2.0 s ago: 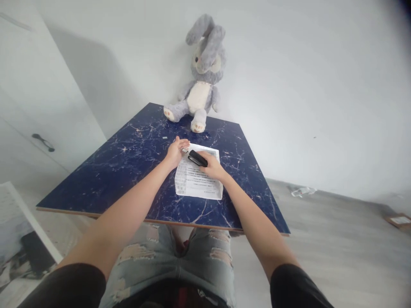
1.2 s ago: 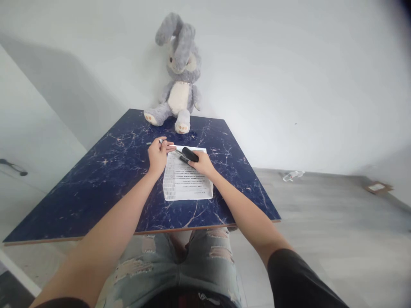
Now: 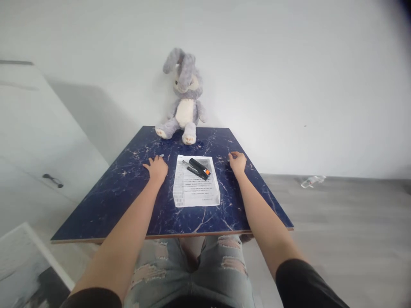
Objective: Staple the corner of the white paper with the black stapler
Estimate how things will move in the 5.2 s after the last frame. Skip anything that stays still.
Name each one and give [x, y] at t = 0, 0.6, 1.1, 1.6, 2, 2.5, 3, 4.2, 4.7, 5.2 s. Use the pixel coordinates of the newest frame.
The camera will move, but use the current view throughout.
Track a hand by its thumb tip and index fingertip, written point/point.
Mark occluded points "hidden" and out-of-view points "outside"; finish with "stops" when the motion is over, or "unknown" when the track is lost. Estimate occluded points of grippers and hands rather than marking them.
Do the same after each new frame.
black stapler: [198, 169] [198, 169] [196, 166] [196, 167] [196, 167] [196, 168] [199, 166] [193, 176] [221, 186] [187, 182]
white printed paper: [196, 181] [196, 181] [196, 181] [200, 183] [200, 183] [200, 183] [200, 183] [204, 188] [228, 197] [192, 193]
left hand: [163, 162]/[164, 158] [163, 161]/[167, 161] [178, 157]/[182, 158] [187, 167]/[190, 165] [186, 168]/[188, 167] [186, 169]/[189, 168] [183, 166]/[186, 165] [178, 160]/[178, 161] [177, 158]/[177, 160] [152, 151]/[155, 151]
right hand: [229, 154]/[230, 154] [205, 155]/[204, 161] [195, 171]/[193, 161] [196, 171]/[193, 162] [196, 171]/[192, 162] [196, 171]/[192, 161] [198, 169]/[196, 161] [195, 181]/[194, 174] [225, 167]/[227, 162] [181, 162]/[186, 155]

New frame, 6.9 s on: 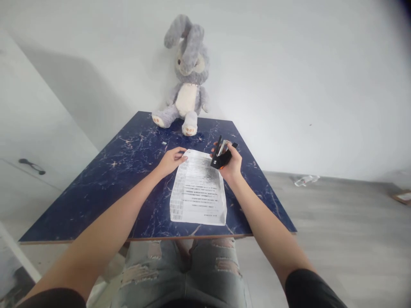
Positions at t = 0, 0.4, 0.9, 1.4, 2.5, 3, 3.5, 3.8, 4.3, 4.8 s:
black stapler: [222, 154] [227, 152] [215, 160] [209, 171] [201, 174] [199, 174] [193, 177] [198, 170] [201, 172] [199, 168]
white printed paper: [198, 188] [200, 204] [200, 204] [195, 208] [191, 193] [191, 193] [193, 191] [198, 183] stops
left hand: [189, 158]/[188, 154] [200, 163]/[197, 169] [198, 162]/[193, 169] [198, 164]/[192, 171] [188, 165]/[191, 163] [186, 163]/[189, 162] [184, 161]/[186, 162] [182, 160]/[187, 160] [178, 146]/[182, 153] [172, 142]/[177, 144]
right hand: [228, 144]/[222, 141] [234, 144]/[229, 139] [216, 167]/[209, 150] [208, 176]/[207, 169] [193, 164]/[195, 166] [188, 167]/[194, 171] [192, 184]/[193, 179] [199, 177]/[194, 166] [213, 175]/[202, 167] [200, 177]/[191, 166]

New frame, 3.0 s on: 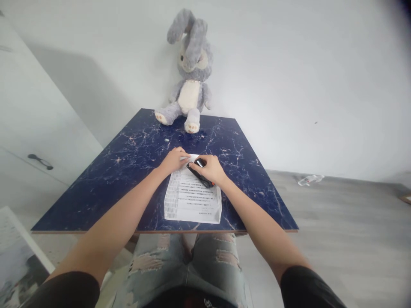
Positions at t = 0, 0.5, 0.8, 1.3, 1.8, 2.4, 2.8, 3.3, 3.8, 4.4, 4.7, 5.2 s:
black stapler: [200, 171] [194, 174] [199, 167] [202, 169] [200, 164] [200, 151] [200, 162] stops
white printed paper: [193, 189] [194, 188] [199, 179] stops
left hand: [188, 159]/[191, 159] [186, 158]/[188, 159] [184, 157]/[189, 156] [180, 143]/[184, 150] [174, 138]/[179, 140] [183, 148]/[184, 146] [191, 152]/[191, 148] [195, 158]/[191, 151] [169, 149]/[168, 141] [169, 149]/[174, 142] [169, 149]/[172, 150] [178, 143]/[179, 141]
right hand: [190, 164]/[196, 167] [193, 180]/[194, 175] [201, 174]/[195, 162] [214, 172]/[204, 164] [201, 173]/[192, 162] [205, 158]/[199, 148] [196, 164]/[197, 155] [203, 154]/[201, 154] [229, 154]/[225, 154] [225, 149]/[223, 144] [213, 150]/[208, 150] [200, 163]/[197, 155]

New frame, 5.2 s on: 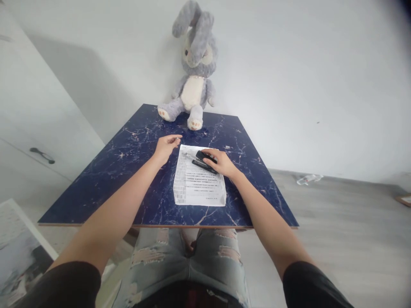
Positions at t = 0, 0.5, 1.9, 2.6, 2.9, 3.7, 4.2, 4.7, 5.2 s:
left hand: [182, 140]/[183, 137] [193, 157]/[197, 156] [192, 157]/[193, 157] [190, 145]/[193, 146] [190, 147]/[194, 149] [194, 151]/[193, 150] [196, 156]/[196, 155] [194, 158]/[194, 156] [191, 159]/[192, 158]

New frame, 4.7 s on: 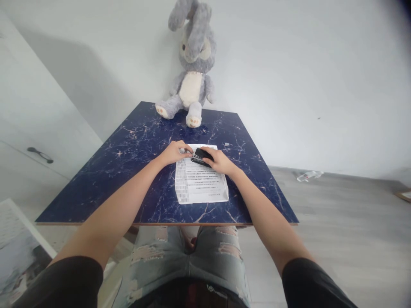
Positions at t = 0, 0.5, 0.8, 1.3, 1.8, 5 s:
black stapler: [203, 157] [203, 157] [204, 158] [193, 162] [221, 169] [199, 171]
white printed paper: [201, 175] [201, 175] [203, 175] [201, 175] [224, 181] [202, 184]
left hand: [192, 155]/[193, 153] [189, 156]/[190, 155] [188, 159]/[190, 152] [178, 137]/[179, 139] [177, 135]/[178, 140] [180, 151]/[184, 149]
right hand: [204, 159]/[198, 149] [204, 159]/[198, 150] [203, 159]/[198, 151] [192, 164]/[188, 155] [233, 153]/[226, 153] unknown

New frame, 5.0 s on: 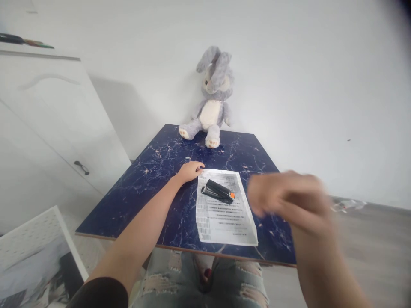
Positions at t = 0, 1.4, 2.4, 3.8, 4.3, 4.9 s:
black stapler: [218, 192] [247, 166] [253, 163] [265, 163] [251, 164] [244, 174]
white printed paper: [223, 207] [222, 203] [228, 214] [225, 201] [223, 204] [220, 224]
left hand: [201, 170]/[204, 168] [203, 169]/[204, 169] [223, 175]/[221, 172] [216, 164]/[214, 164] [218, 167]/[215, 168] [225, 178]/[224, 177]

